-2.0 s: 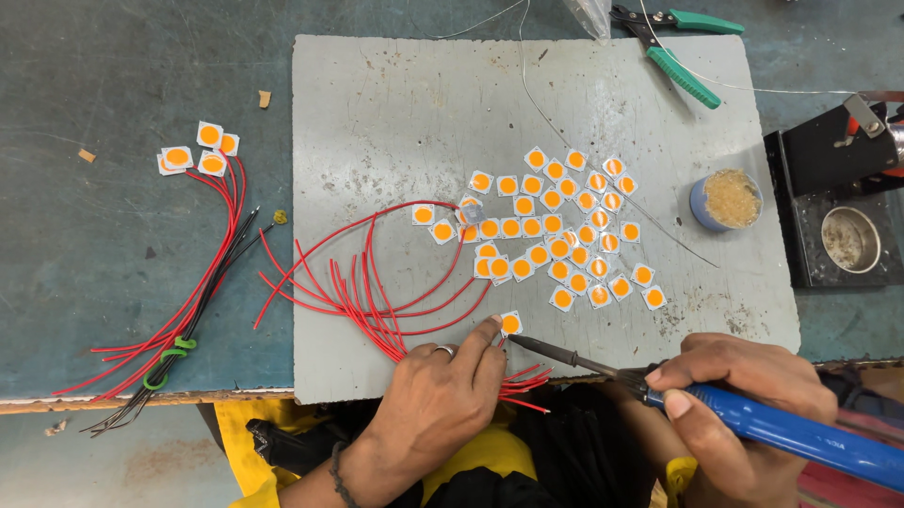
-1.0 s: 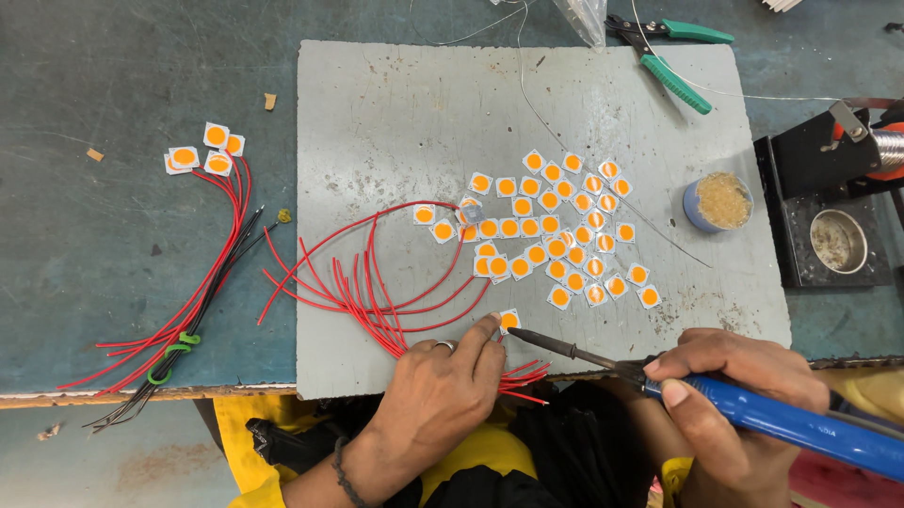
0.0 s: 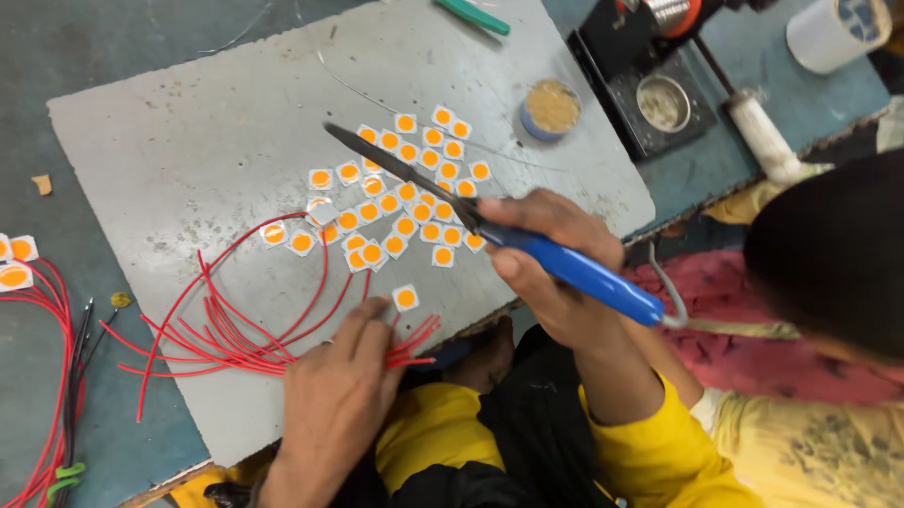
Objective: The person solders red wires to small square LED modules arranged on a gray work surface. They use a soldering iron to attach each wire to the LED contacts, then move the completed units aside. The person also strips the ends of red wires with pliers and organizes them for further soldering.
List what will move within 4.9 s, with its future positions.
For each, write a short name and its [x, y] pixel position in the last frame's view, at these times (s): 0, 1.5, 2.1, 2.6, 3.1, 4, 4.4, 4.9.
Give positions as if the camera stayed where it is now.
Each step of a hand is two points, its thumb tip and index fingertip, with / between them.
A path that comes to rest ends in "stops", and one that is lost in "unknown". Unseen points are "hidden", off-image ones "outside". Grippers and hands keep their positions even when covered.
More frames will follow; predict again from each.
blue soldering iron: [508, 237] [352, 200] [318, 217] [390, 219] [420, 211] [369, 258] [462, 233] [381, 255]
bunch of loose red wires: [290, 365] [4, 431] [56, 404] [163, 310] [150, 315] [211, 362] [254, 379] [209, 409]
bunch of LED modules with red wires: [261, 289] [176, 347] [158, 361] [115, 378] stops
square LED module with orange center: hidden hidden hidden hidden [342, 260] [329, 293] [357, 308] [357, 308]
left hand: [395, 357]/[380, 335] [86, 344]/[75, 333] [133, 324]/[111, 308] [256, 261]/[238, 250] [254, 266]/[232, 262] [317, 328]/[300, 319] [348, 336]/[322, 317] [277, 338]/[263, 325]
right hand: [497, 259]/[493, 210] [382, 252]/[336, 214] [358, 268]/[292, 228] [393, 258]/[371, 229] [409, 256]/[395, 222] [381, 290]/[355, 272] [444, 271]/[444, 247] [383, 298]/[352, 270]

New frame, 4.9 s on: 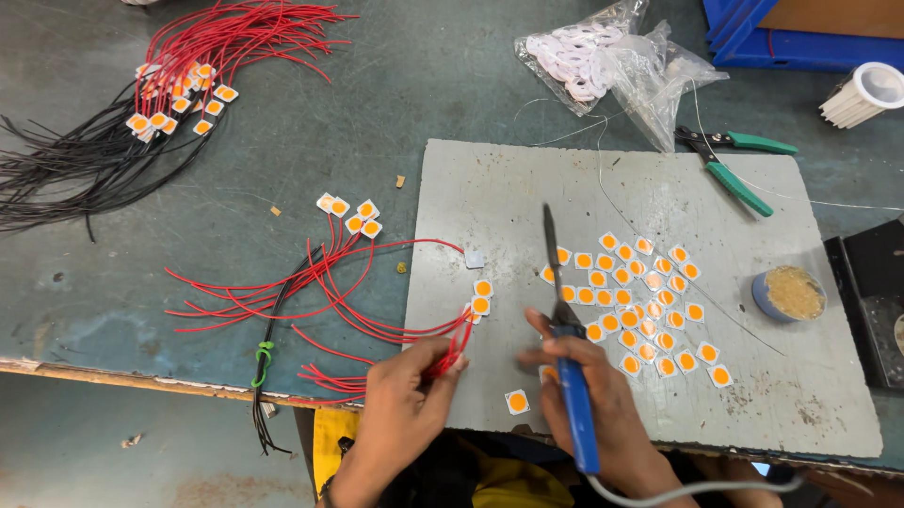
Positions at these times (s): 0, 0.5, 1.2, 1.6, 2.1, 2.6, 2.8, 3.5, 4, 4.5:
blue soldering iron: [568, 343] [595, 377] [686, 407] [726, 451] [802, 504] outside [757, 504] stops
bunch of loose red wires: [388, 382] [412, 394] [434, 415] [446, 408] [457, 426] stops
square LED module with orange center: [517, 402] [517, 402] [517, 402] [517, 402] [559, 413] stops
left hand: [458, 360]/[453, 345] [479, 397]/[480, 378] [513, 449]/[509, 431] [522, 440]/[521, 429] [524, 463]/[517, 445] [522, 453]/[518, 441] [519, 452]/[517, 441] [520, 450]/[521, 437] stops
right hand: [544, 378]/[544, 342] [552, 413]/[574, 381] [616, 438]/[668, 421] [704, 479]/[728, 441] outside/[831, 499] outside/[765, 489] outside/[741, 480] outside/[735, 491] outside/[720, 485] [740, 507]/[738, 479]

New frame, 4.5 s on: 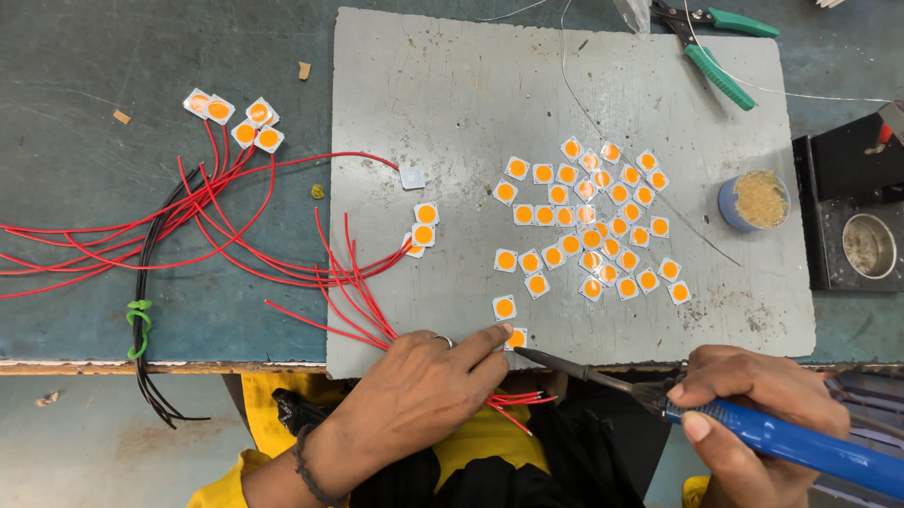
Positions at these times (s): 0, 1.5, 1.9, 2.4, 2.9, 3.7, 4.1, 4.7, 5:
blue soldering iron: [706, 415] [639, 326] [600, 312] [704, 327] [726, 335] [713, 397] [708, 391] [713, 402] [712, 402]
bunch of loose red wires: [405, 357] [345, 322] [377, 316] [409, 342] [417, 353] stops
square LED module with orange center: [516, 339] [454, 241] [480, 234] stops
square LED module with orange center: [504, 308] [504, 308] [531, 323] [527, 324] stops
left hand: [474, 380]/[479, 365] [440, 323]/[435, 294] [457, 347]/[474, 309] [502, 367]/[497, 350] [491, 378]/[484, 370] [497, 374]/[488, 363] [497, 371]/[492, 359] [496, 377]/[497, 354] [504, 386]/[497, 359]
right hand: [689, 417]/[688, 390] [620, 363]/[621, 317] [567, 335]/[583, 312] [640, 350]/[694, 336] [683, 362]/[721, 338] [709, 391]/[699, 365] [688, 392]/[679, 363] [691, 400]/[681, 374] [688, 399]/[677, 375]

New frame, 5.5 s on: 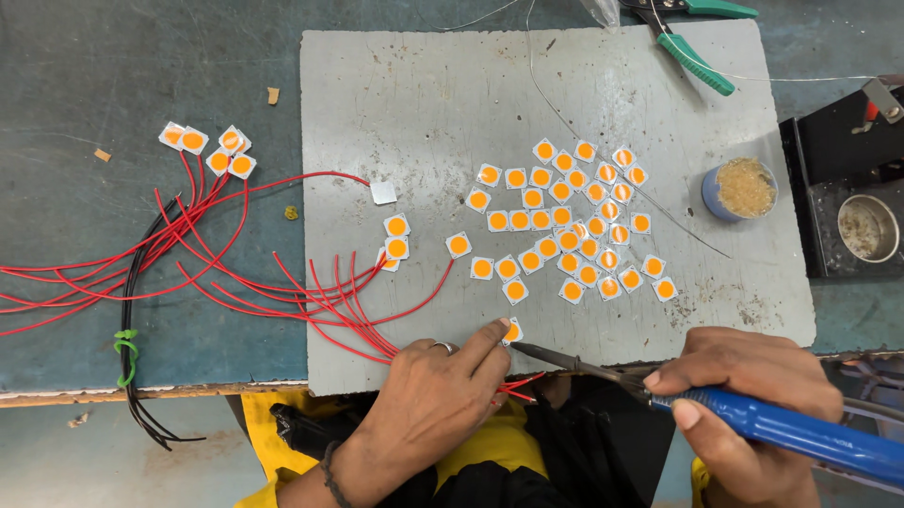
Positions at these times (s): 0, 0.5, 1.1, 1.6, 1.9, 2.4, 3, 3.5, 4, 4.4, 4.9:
blue soldering iron: [703, 404] [716, 357] [571, 294] [567, 299] [637, 311] [676, 319] [727, 387] [705, 393] stops
bunch of loose red wires: [404, 363] [404, 358] [330, 338] [366, 338] [377, 346] [401, 366] stops
square LED module with orange center: [510, 332] [511, 331] [425, 240] [433, 246] stops
square LED module with orange center: [514, 291] [514, 291] [514, 291] [511, 326] stops
left hand: [496, 395]/[485, 368] [497, 396]/[487, 363] [418, 311]/[415, 288] [464, 350]/[467, 326] [482, 375]/[477, 355] [503, 393]/[480, 386] [506, 390]/[476, 387] [510, 393]/[476, 387] [511, 393]/[478, 386] [512, 392]/[478, 382] [505, 384]/[475, 384]
right hand: [677, 401]/[678, 384] [699, 358]/[697, 329] [552, 322]/[560, 298] [549, 334]/[563, 309] [591, 348]/[629, 316] [624, 352]/[672, 322] [776, 380]/[769, 349] [713, 396]/[711, 365] [693, 390]/[685, 361] [684, 391]/[675, 368] [690, 394]/[683, 367]

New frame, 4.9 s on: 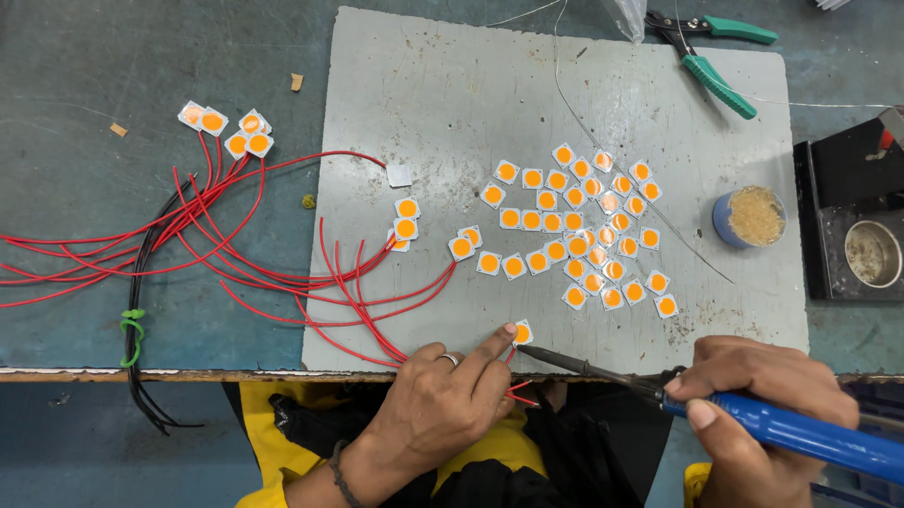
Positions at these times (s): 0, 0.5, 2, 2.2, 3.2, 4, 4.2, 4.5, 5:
blue soldering iron: [710, 406] [720, 403] [539, 272] [576, 284] [676, 320] [699, 390] stops
bunch of loose red wires: [407, 364] [406, 362] [304, 334] [307, 327] [391, 348] stops
square LED module with orange center: [521, 333] [521, 333] [441, 251] [448, 254] stops
square LED module with orange center: [489, 262] [489, 262] [489, 262] [489, 262] [509, 320] stops
left hand: [507, 387]/[477, 386] [503, 384]/[479, 381] [411, 308]/[405, 288] [417, 312]/[415, 294] [489, 361]/[474, 360] [477, 360]/[474, 353] [478, 361]/[473, 356] [478, 361]/[474, 354] [485, 357]/[479, 348]
right hand: [694, 407]/[687, 381] [714, 404]/[707, 376] [536, 305]/[525, 278] [550, 315]/[551, 284] [629, 353]/[669, 327] [681, 398]/[672, 362] [675, 395]/[664, 363] [664, 401]/[654, 371] [675, 395]/[664, 367]

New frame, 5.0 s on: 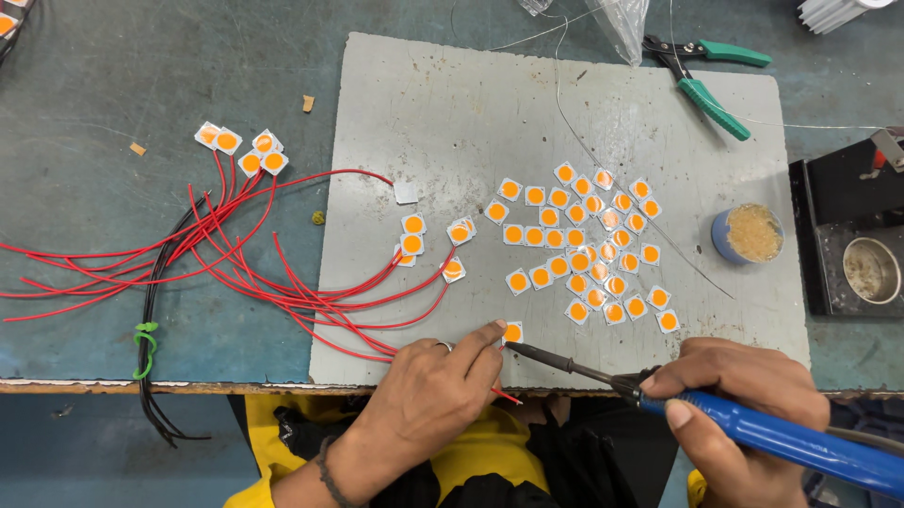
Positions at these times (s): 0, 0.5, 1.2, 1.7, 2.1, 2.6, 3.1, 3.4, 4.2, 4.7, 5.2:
blue soldering iron: [699, 408] [706, 403] [706, 403] [653, 306] [508, 217] [514, 203] [581, 295] [570, 281] [545, 276] [595, 304] [705, 376]
bunch of loose red wires: [393, 356] [395, 357] [395, 356] [396, 356] [280, 344] [272, 349] [346, 332] [359, 340] [340, 333] [344, 329] [327, 339]
square LED module with orange center: [513, 332] [512, 333] [512, 333] [512, 332] [395, 260] stops
square LED module with orange center: [518, 281] [518, 281] [518, 281] [518, 281] [515, 289] [510, 298] [506, 308] [507, 305] [507, 305] [498, 314] [497, 315]
left hand: [487, 371]/[482, 362] [489, 370]/[483, 359] [491, 371]/[482, 362] [491, 372]/[486, 358] [393, 300]/[378, 289] [380, 293]/[374, 281] [474, 335]/[475, 306] [473, 350]/[469, 341] [464, 334]/[458, 328] [473, 346]/[471, 328] [466, 327]/[479, 310]
right hand: [676, 411]/[665, 383] [691, 410]/[678, 377] [692, 409]/[683, 374] [637, 328]/[635, 284] [509, 269]/[497, 222] [514, 259]/[506, 206] [567, 331]/[570, 296] [548, 327]/[556, 295] [513, 322]/[524, 287] [563, 336]/[576, 302] [701, 373]/[686, 353]

